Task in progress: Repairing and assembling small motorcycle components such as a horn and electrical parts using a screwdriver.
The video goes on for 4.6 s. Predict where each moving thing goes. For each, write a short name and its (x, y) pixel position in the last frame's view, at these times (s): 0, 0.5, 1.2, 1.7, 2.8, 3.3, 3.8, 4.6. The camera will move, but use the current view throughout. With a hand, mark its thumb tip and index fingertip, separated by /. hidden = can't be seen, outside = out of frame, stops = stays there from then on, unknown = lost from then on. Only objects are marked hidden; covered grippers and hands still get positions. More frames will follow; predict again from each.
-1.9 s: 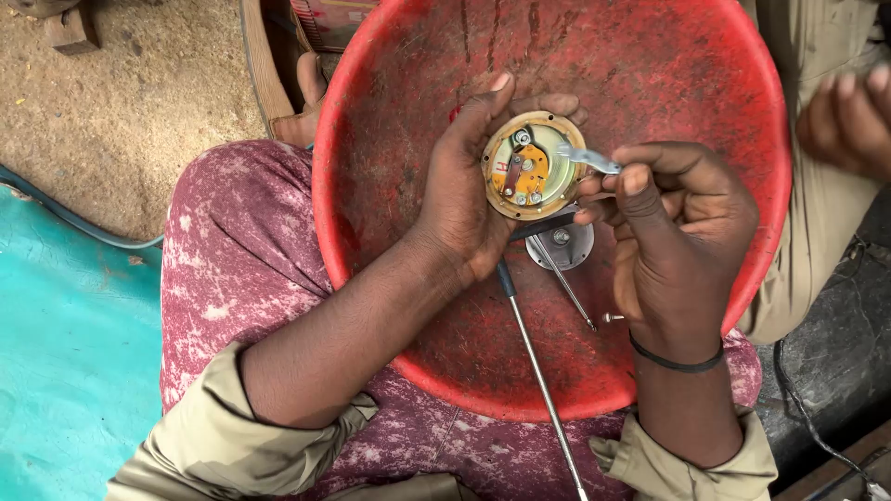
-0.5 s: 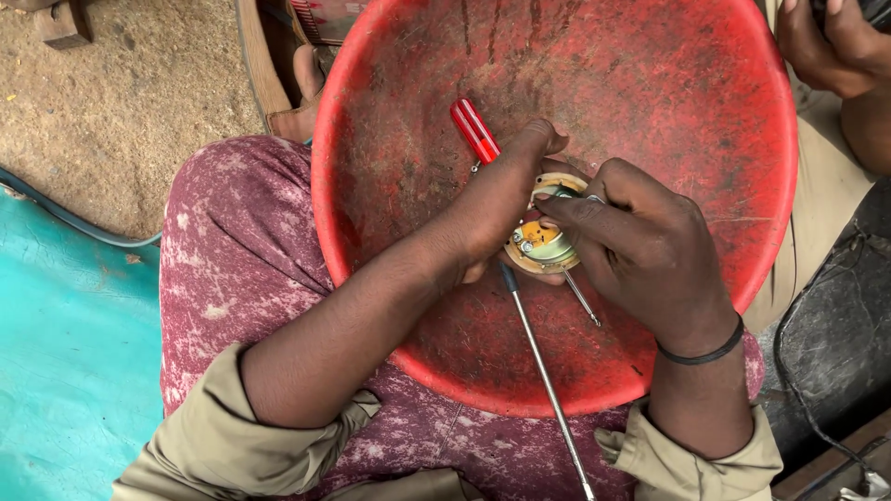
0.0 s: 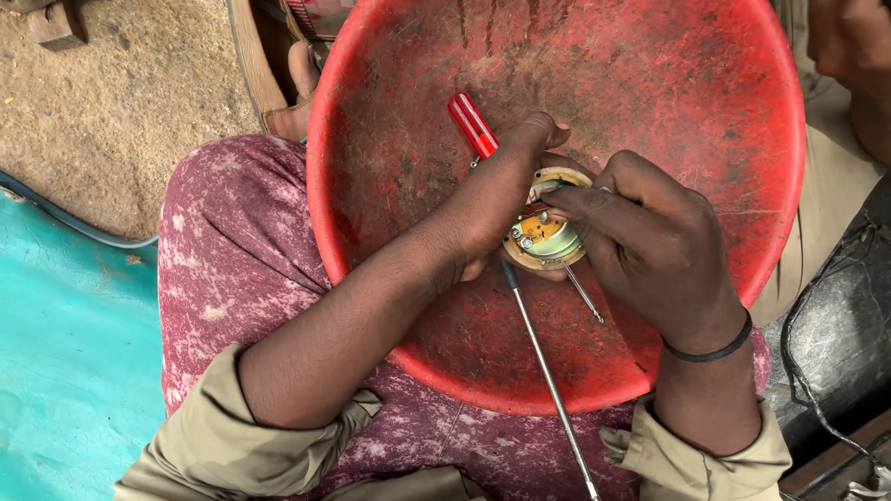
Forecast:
round horn housing with orange contact plate: (551, 218) (549, 224) (565, 231) (590, 246) (592, 192) (590, 191) (608, 178) (647, 202)
small silver metal strip: (601, 191) (670, 185) (787, 175) (646, 185) hidden hidden hidden hidden
small brown contact strip: (536, 209) (593, 181) (689, 135) hidden hidden hidden hidden hidden
left hand: (554, 126)/(592, 173) (565, 135)/(576, 167) (578, 131)/(636, 222) (615, 149)/(668, 239) (567, 121)/(642, 153) (565, 130)/(636, 161) (558, 142)/(626, 152) (637, 228)/(663, 150)
right hand: (577, 209)/(559, 194) (540, 235)/(553, 202) (688, 145)/(720, 151) (616, 191)/(600, 183) (591, 222)/(598, 200) (575, 231)/(581, 209) (625, 198)/(641, 161) (682, 173)/(684, 171)

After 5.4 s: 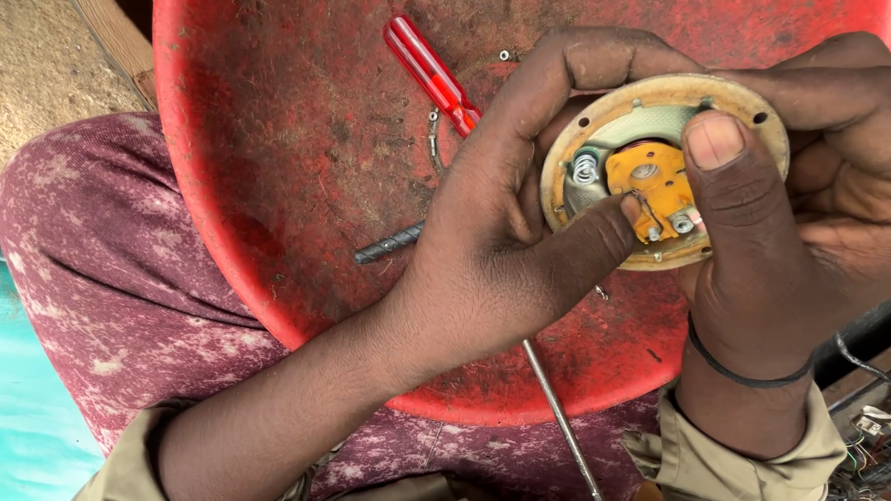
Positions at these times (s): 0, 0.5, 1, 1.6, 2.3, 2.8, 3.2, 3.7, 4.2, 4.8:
round horn housing with orange contact plate: (664, 171) (663, 167) (674, 140) (723, 166) (637, 146) (633, 147) (630, 132) (689, 174) (733, 257) (595, 183)
left hand: (629, 221)/(648, 99) (650, 209)/(646, 85) (645, 209)/(660, 23) (643, 262)/(730, 38) (618, 183)/(626, 31) (619, 186)/(623, 38) (590, 177)/(606, 40) (681, 209)/(707, 75) (759, 285)/(778, 195) (619, 190)/(617, 105)
right hand: (881, 98)/(829, 77) (676, 186)/(656, 177) outside/(855, 120) (856, 138)/(766, 134) (584, 242)/(571, 236) (629, 150)/(614, 151) (656, 85)/(643, 94) (807, 131)/(796, 103) (795, 259)/(808, 207) (659, 171)/(647, 70)

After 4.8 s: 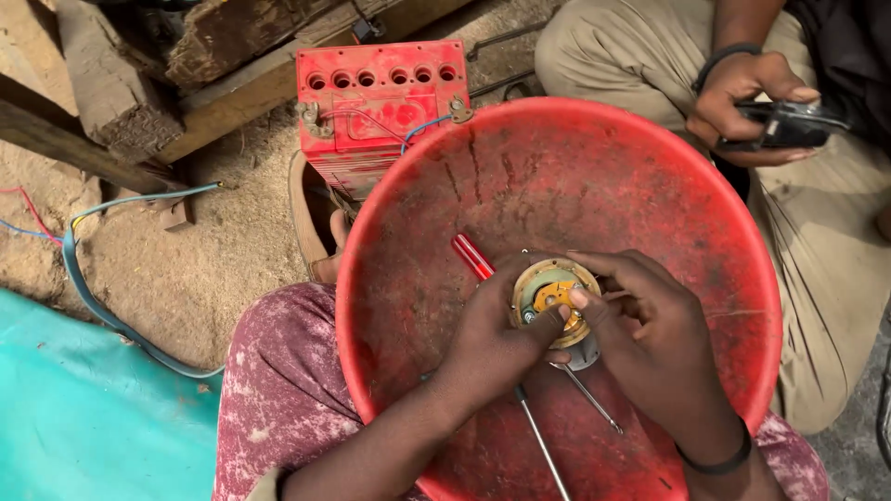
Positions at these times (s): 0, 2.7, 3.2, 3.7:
round horn housing with orange contact plate: (555, 302) (585, 327) (590, 323) (582, 320)
left hand: (568, 306)/(566, 270) (589, 339)/(586, 294) (598, 340)/(605, 299) (586, 324)/(589, 294)
right hand: (576, 294)/(567, 257) outside/(627, 18) unknown

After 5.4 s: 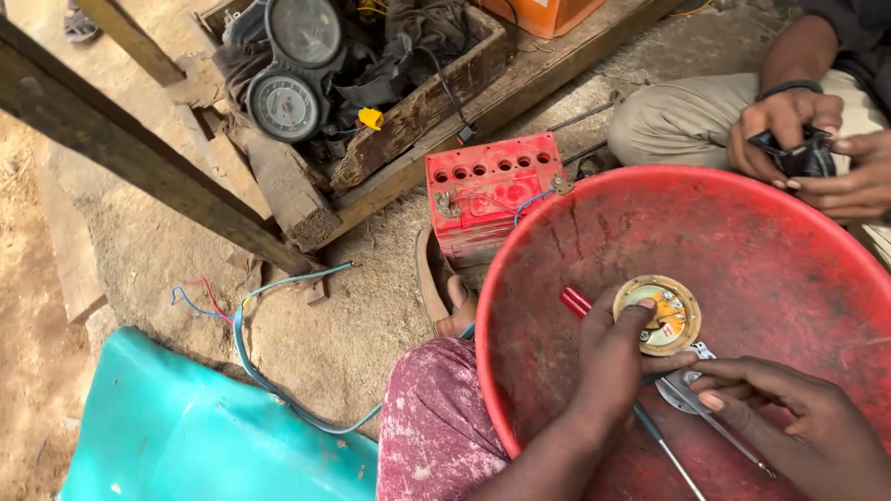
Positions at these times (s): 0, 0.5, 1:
round horn housing with orange contact plate: (657, 315) (674, 323) (671, 333)
left hand: (646, 305)/(658, 292) (665, 311)/(676, 303) (660, 321)/(670, 306)
right hand: (717, 403)/(702, 366) (735, 383)/(730, 358) (725, 392)/(714, 363)

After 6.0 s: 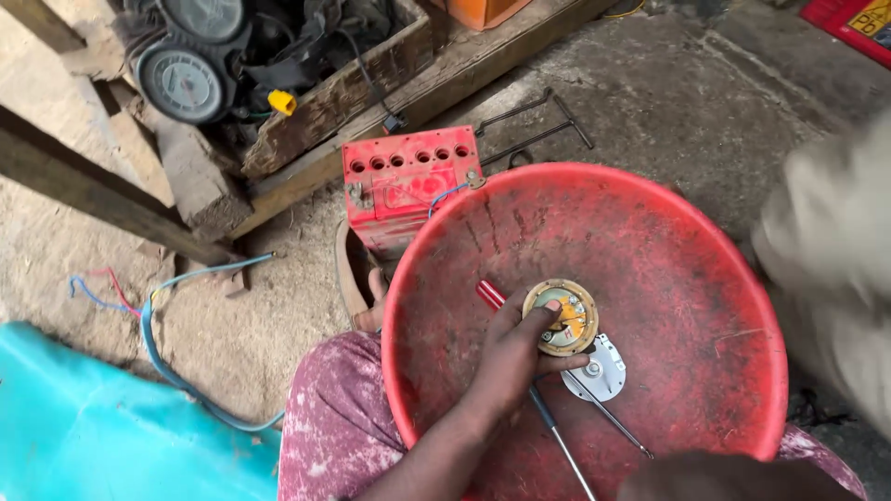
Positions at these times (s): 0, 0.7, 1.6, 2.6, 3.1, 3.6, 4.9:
left hand: (551, 307)/(564, 293) (552, 307)/(564, 296) (547, 307)/(558, 295) (535, 295)/(570, 281) (570, 326)/(566, 287) (568, 337)/(571, 285) (532, 299)/(556, 271)
right hand: outside/(739, 473) (606, 324)/(594, 308) (595, 329)/(586, 318) (580, 337)/(587, 313) (592, 335)/(603, 289) (603, 335)/(615, 293) (577, 323)/(592, 286)

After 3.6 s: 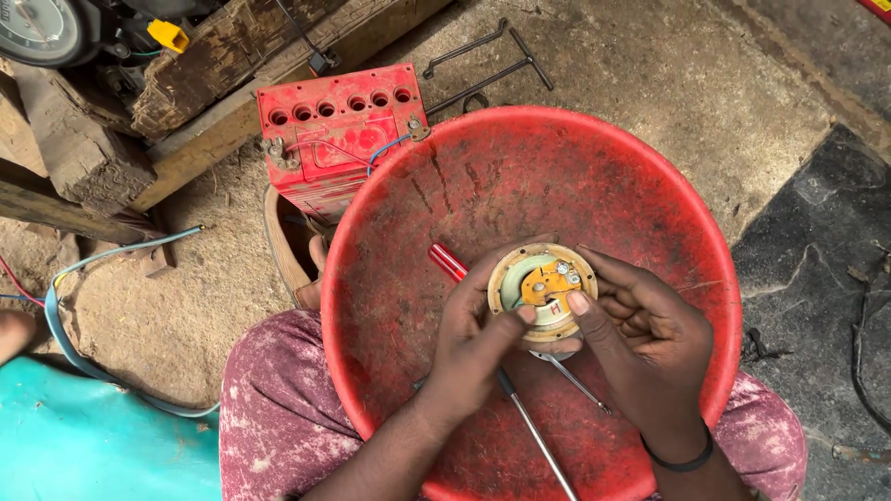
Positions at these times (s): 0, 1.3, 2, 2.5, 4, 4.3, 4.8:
round horn housing with orange contact plate: (543, 291) (522, 275) (540, 275) (529, 283) (542, 314) (544, 318) (522, 320)
left hand: (535, 309)/(536, 248) (494, 269)/(519, 233) (517, 285)/(538, 236) (488, 270)/(521, 234) (527, 322)/(548, 258) (525, 322)/(553, 262) (509, 333)/(544, 265)
right hand: (574, 302)/(585, 254) (545, 292)/(560, 249) (543, 308)/(548, 301) (627, 286)/(624, 271) (579, 355)/(547, 314) (586, 354)/(538, 312) (561, 349)/(539, 328)

